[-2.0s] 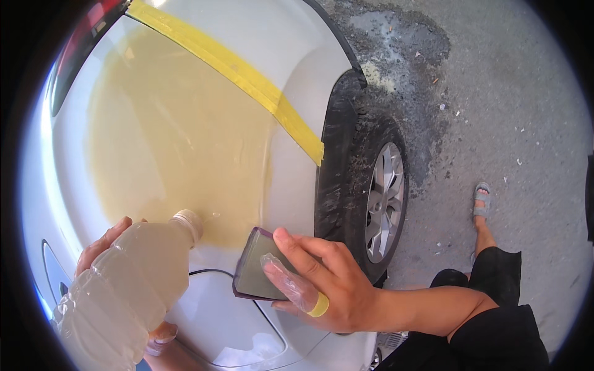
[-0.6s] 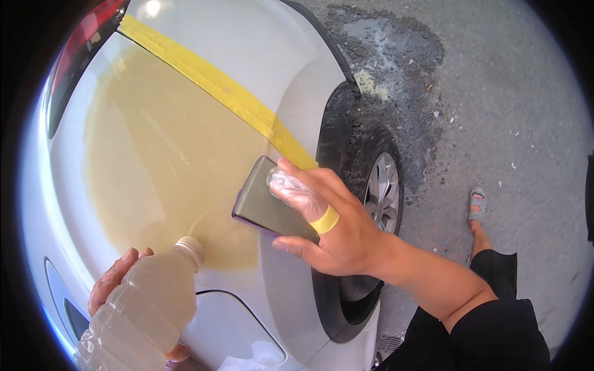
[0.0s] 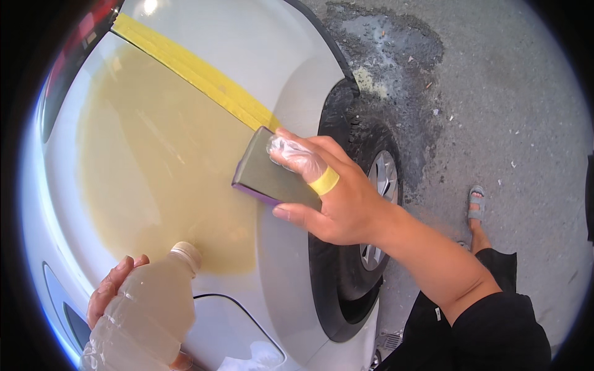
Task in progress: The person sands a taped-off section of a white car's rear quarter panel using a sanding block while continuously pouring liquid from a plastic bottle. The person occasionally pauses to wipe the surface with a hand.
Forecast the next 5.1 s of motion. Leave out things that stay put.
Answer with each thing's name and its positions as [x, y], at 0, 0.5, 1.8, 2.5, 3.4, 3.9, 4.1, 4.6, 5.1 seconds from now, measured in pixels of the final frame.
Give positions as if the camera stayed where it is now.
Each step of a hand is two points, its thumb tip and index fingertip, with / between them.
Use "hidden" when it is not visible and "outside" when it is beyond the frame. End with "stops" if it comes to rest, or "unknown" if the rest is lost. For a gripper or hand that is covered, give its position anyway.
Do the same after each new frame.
clear plastic water bottle: [142, 315] [143, 312] [141, 313] [143, 312] [142, 310] [137, 309] [140, 313] [138, 314] [128, 320]
sanding block with purple sandpaper: [275, 173] [294, 183] [287, 168] [303, 194] [297, 186] [289, 205] [298, 254] [285, 205] [287, 254]
left hand: [172, 358]/[105, 263] [169, 356]/[104, 264] [128, 360]/[96, 274] [126, 351]/[96, 269] [127, 347]/[98, 268] [144, 353]/[96, 263] [157, 355]/[99, 268] [183, 360]/[99, 261] [171, 360]/[98, 266]
right hand: [279, 209]/[274, 148] [297, 221]/[292, 164] [296, 213]/[296, 144] [301, 227]/[299, 167] [300, 224]/[295, 169] [294, 248]/[293, 193] [300, 272]/[294, 228] [291, 257]/[289, 203] [290, 280]/[292, 233]

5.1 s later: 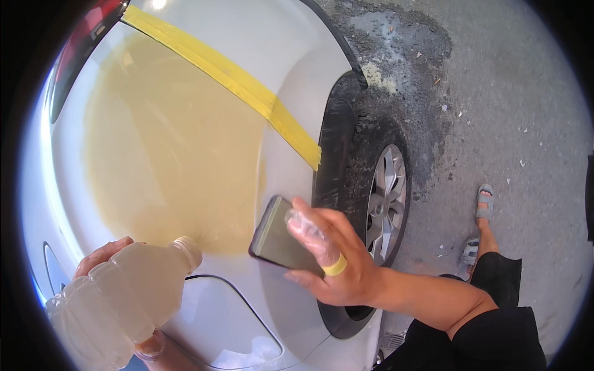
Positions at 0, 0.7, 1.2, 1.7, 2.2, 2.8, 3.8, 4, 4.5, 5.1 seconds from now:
clear plastic water bottle: [121, 299] [121, 298] [123, 301] [124, 294] [124, 303] [119, 297] [200, 341] [286, 355] outside [379, 356]
sanding block with purple sandpaper: [288, 238] [294, 209] [298, 259] [290, 174] [293, 252] [286, 194] [375, 280] [371, 328] [380, 343] [417, 320]
left hand: [160, 342]/[96, 245] [163, 342]/[96, 249] [163, 344]/[97, 247] [164, 343]/[104, 242] [170, 335]/[107, 238] [173, 332]/[103, 231] [210, 292]/[167, 263] [242, 301]/[247, 296] [265, 320]/[242, 287] [279, 207]/[265, 153]
right hand: [290, 267]/[294, 216] [296, 253]/[295, 201] [304, 279]/[294, 239] [294, 225]/[299, 169] [294, 277]/[291, 230] [288, 248]/[295, 193] [391, 267]/[353, 228] [409, 318]/[329, 266] [420, 315]/[319, 302] [436, 308]/[349, 282]

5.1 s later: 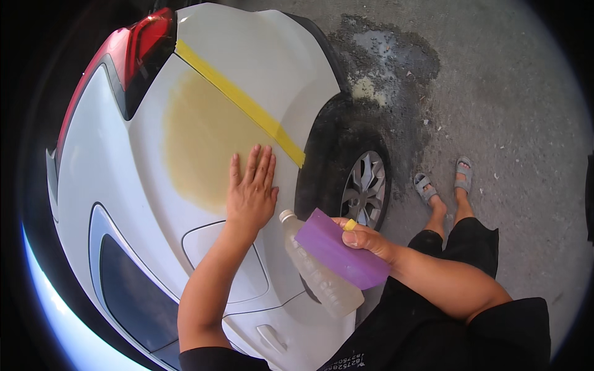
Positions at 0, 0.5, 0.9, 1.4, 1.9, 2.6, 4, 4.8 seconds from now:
clear plastic water bottle: [320, 269] [328, 287] [329, 274] [323, 291] [325, 286] [310, 314] [262, 287] [264, 263]
sanding block with purple sandpaper: [342, 250] [345, 270] [352, 257] [340, 278] [346, 273] [326, 292] [290, 269] [293, 248]
left hand: [276, 189]/[270, 156] [280, 245]/[274, 215] [294, 177]/[280, 141] [274, 241]/[267, 212] [287, 204]/[273, 169] [227, 171]/[191, 146] [260, 198]/[232, 166] [264, 188]/[246, 151]
right hand: [342, 235]/[309, 229] [340, 255]/[318, 242] [352, 243]/[326, 225] [336, 264]/[313, 248] [342, 261]/[318, 244] [316, 282]/[299, 262] [282, 257]/[269, 238] [284, 230]/[271, 215]

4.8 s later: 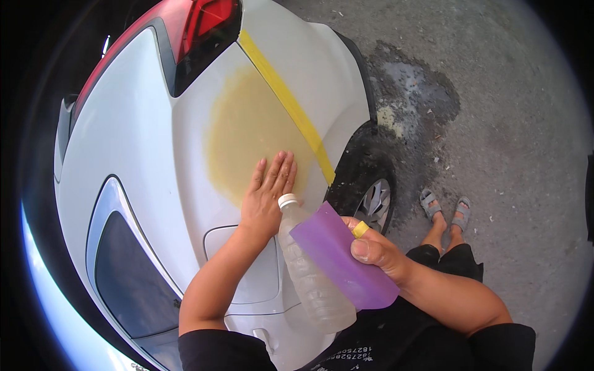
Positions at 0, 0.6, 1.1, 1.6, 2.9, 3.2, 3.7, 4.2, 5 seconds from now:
clear plastic water bottle: [314, 269] [261, 299] [261, 295] [301, 279] [328, 254] [331, 255] [319, 238] [343, 273] [342, 278]
sanding block with purple sandpaper: [343, 258] [274, 282] [276, 272] [331, 266] [346, 240] [351, 240] [338, 222] [359, 263] [361, 269]
left hand: [298, 195]/[290, 157] [222, 188]/[186, 159] [224, 218]/[197, 196] [292, 180]/[268, 145] [288, 107]/[265, 72] [306, 171]/[296, 132] [280, 100]/[259, 64] [316, 178]/[307, 141] [309, 159]/[295, 122]
right hand: [351, 242]/[318, 225] [260, 266]/[252, 245] [261, 254]/[254, 243] [331, 247]/[305, 237] [349, 218]/[321, 205] [350, 217]/[325, 209] [340, 198]/[307, 190] [360, 242]/[334, 233] [363, 251]/[332, 237]

